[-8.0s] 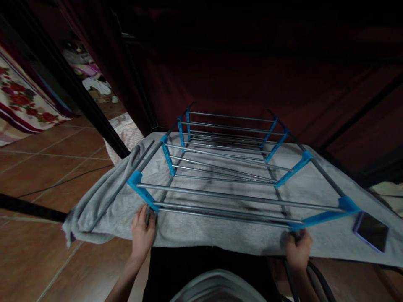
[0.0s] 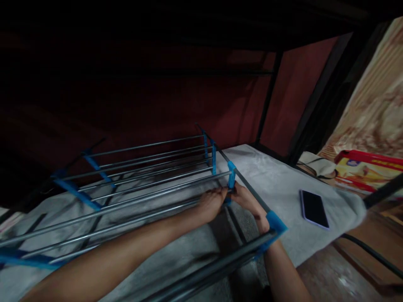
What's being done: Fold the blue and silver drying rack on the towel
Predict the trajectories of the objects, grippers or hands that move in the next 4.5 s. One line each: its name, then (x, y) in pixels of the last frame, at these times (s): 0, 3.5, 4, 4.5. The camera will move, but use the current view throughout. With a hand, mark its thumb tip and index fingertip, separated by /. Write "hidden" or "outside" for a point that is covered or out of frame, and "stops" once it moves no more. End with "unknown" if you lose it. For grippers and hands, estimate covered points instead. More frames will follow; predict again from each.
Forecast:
blue and silver metal rack: (157, 193) (168, 189) (164, 191) (164, 192)
left hand: (218, 205)/(228, 192) (212, 180)/(211, 185) (211, 215)/(221, 210) (208, 215)/(214, 210)
right hand: (228, 194)/(226, 189) (235, 186)/(232, 164) (236, 190)/(230, 184) unknown

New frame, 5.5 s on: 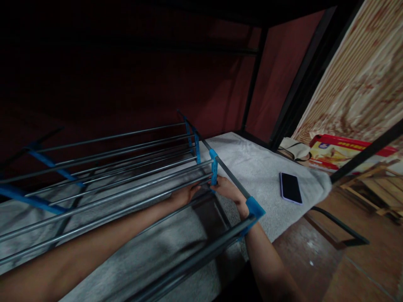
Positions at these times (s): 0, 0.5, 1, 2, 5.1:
blue and silver metal rack: (140, 186) (142, 186) (143, 185) (143, 186) (100, 234)
left hand: (199, 188)/(201, 182) (209, 188)/(211, 178) (211, 185)/(213, 180) (209, 186)/(211, 187) outside

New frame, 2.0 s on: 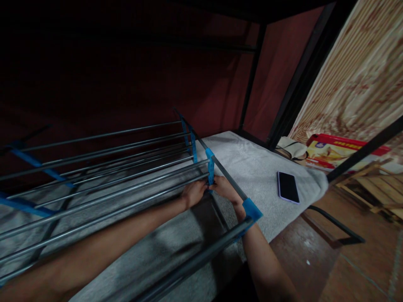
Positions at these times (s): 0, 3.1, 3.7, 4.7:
blue and silver metal rack: (136, 186) (86, 239) (123, 213) (135, 208)
left hand: (206, 186)/(208, 187) outside outside/(6, 294) (31, 299)/(31, 288)
right hand: (210, 187)/(207, 186) outside (83, 279)/(78, 278) (75, 273)/(75, 269)

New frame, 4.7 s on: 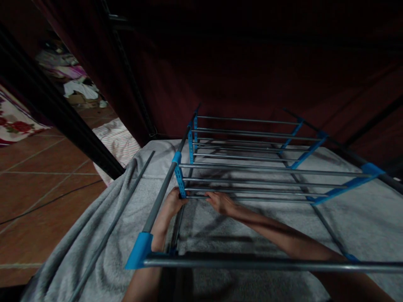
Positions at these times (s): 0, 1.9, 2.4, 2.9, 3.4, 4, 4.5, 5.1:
left hand: (187, 201)/(187, 195) (193, 199)/(192, 196) (195, 198)/(194, 192) (193, 198)/(193, 187) (190, 204)/(190, 198) (191, 202)/(192, 198) (193, 203)/(193, 199) (194, 203)/(194, 199)

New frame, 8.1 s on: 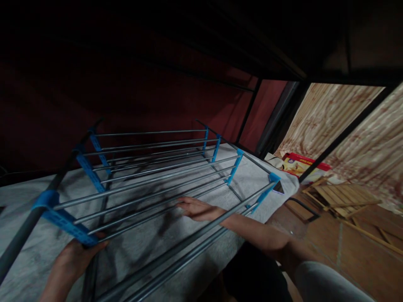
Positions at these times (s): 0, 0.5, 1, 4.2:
right hand: (183, 216)/(175, 209) (244, 230)/(237, 220) (255, 207)/(256, 203) (245, 231)/(238, 224)

